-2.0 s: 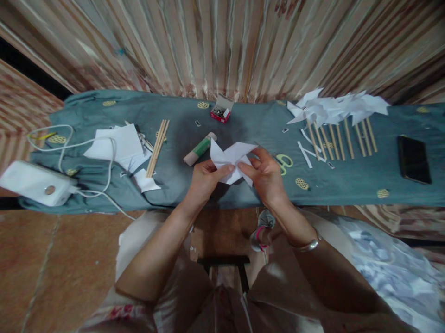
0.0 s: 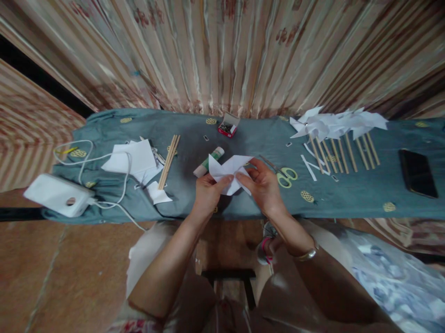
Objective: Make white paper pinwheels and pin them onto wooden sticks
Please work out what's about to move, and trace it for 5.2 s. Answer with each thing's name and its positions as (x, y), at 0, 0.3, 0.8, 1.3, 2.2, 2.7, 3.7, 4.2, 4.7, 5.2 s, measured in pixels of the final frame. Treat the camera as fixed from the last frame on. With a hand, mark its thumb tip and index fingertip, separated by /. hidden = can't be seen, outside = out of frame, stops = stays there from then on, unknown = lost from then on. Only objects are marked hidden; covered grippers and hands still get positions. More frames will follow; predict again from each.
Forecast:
white paper pinwheel: (232, 173) (227, 170) (224, 168) (222, 167) (222, 167) (224, 168) (219, 159) (234, 157) (240, 159) (245, 165)
left hand: (236, 176)/(230, 174) (230, 172)/(225, 169) (226, 170)/(223, 169) (223, 168)/(221, 167) (225, 168)/(221, 168) (225, 168)/(224, 169) (222, 161)/(218, 160) (238, 158)/(233, 157) (242, 161)/(238, 160) (248, 166)/(244, 164)
right hand: (235, 173)/(241, 161) (249, 157)/(251, 154) (235, 128)/(231, 131) (226, 128)/(225, 130) (225, 128)/(226, 130) (226, 128)/(225, 128) (252, 176)/(247, 176) (258, 170)/(250, 171) (254, 178)/(247, 178) (272, 170)/(272, 171)

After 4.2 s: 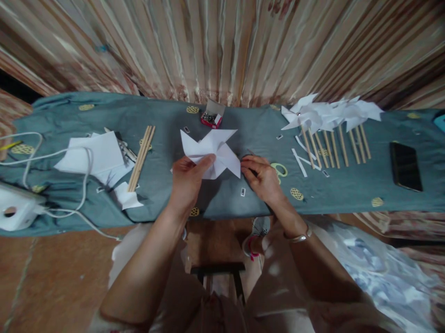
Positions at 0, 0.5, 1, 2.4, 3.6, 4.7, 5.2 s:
white paper pinwheel: (213, 154) (220, 157) (227, 163) (235, 170) stops
small metal thumbtack: hidden hidden (258, 168) (238, 176) stops
left hand: (217, 155)/(213, 154) (223, 159)/(219, 157) (230, 164)/(226, 162) (244, 175)/(238, 173) stops
right hand: (244, 167)/(236, 168) (240, 176)/(232, 177) (258, 170)/(258, 169) (240, 177)/(241, 178) stops

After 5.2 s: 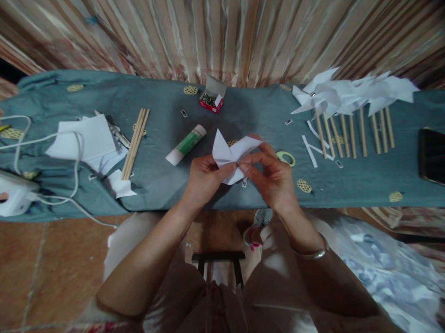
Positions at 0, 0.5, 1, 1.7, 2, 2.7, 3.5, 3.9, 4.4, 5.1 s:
left hand: (246, 164)/(237, 162) (245, 164)/(237, 162) (244, 165)/(236, 163) (240, 164)/(238, 160) (238, 164)/(236, 161) (244, 167)/(236, 169) (242, 163)/(234, 158) (239, 162)/(232, 157) (238, 161)/(231, 158) (235, 161)/(229, 157)
right hand: (240, 166)/(241, 167) (241, 167)/(240, 167) (241, 166)/(241, 168) (236, 164)/(238, 166) (235, 164)/(243, 163) (237, 165)/(247, 148) (236, 161)/(246, 145) (234, 160)/(245, 145) (234, 160)/(242, 147) (231, 160)/(239, 147)

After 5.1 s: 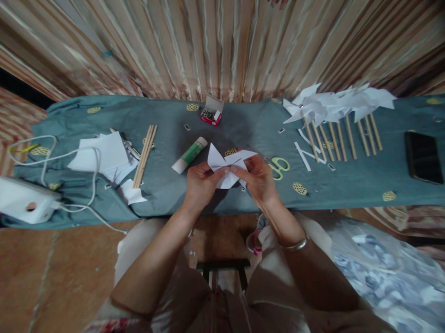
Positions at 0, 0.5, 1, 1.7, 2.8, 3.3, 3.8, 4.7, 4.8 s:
wooden stick: (147, 156) (147, 156) (147, 156) (147, 156) (147, 156) (147, 156) (147, 156) (150, 157) (163, 168)
left hand: (234, 167)/(228, 164) (233, 168)/(228, 166) (232, 168)/(227, 163) (231, 169)/(227, 164) (231, 170)/(225, 163) (225, 169)/(222, 163) (151, 142)/(151, 140) (153, 143)/(157, 141) (169, 151)/(169, 148)
right hand: (230, 166)/(237, 155) (229, 167)/(237, 159) (233, 164)/(238, 155) (230, 167)/(236, 158) (226, 168)/(233, 159) (221, 169)/(226, 158) (227, 165)/(232, 155) (235, 162)/(239, 152) (236, 164)/(240, 153)

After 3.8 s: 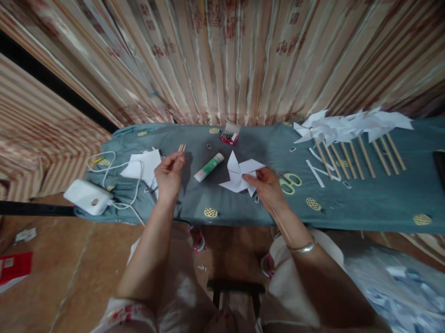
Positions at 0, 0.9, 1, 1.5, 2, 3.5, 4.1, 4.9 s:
white paper pinwheel: (241, 174) (247, 171) (247, 173) (253, 205) (250, 198) (255, 188) (262, 195) (252, 196)
wooden stick: (181, 159) (183, 167) (195, 175) (238, 214) (248, 198) hidden (243, 210) (239, 224)
left hand: (185, 157)/(183, 155) (185, 157)/(187, 156) (197, 164)/(197, 161) (245, 208)/(241, 207) (255, 207)/(246, 208) (251, 203)/(249, 206) (252, 209)/(250, 211) (249, 214)/(247, 213)
right hand: (243, 176)/(247, 168) (249, 173)/(253, 166) (250, 175)/(254, 167) (255, 209)/(259, 188) (263, 203)/(257, 178) (255, 187)/(257, 180) (256, 199)/(257, 185) (252, 195)/(252, 186)

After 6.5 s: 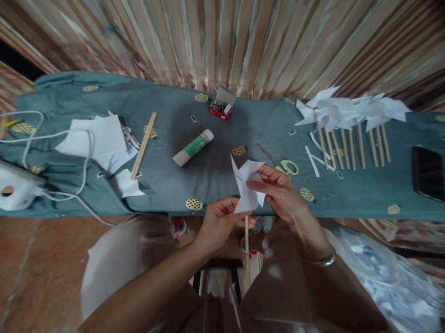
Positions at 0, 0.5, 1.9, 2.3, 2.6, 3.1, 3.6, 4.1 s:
white paper pinwheel: (248, 183) (239, 197) (252, 170) (255, 160) (255, 154) stops
wooden stick: (247, 231) (249, 246) (244, 209) (246, 201) (247, 195) stops
left hand: (259, 211)/(251, 211) (253, 222)/(248, 220) (254, 212)/(252, 211) (257, 204)/(253, 200) (260, 197)/(254, 194) stops
right hand: (246, 185)/(247, 172) (239, 199)/(241, 183) (252, 168)/(254, 161) (271, 156)/(267, 154) (273, 154)/(268, 153) (267, 159)/(265, 155) (261, 165)/(260, 158) (279, 149)/(276, 163)

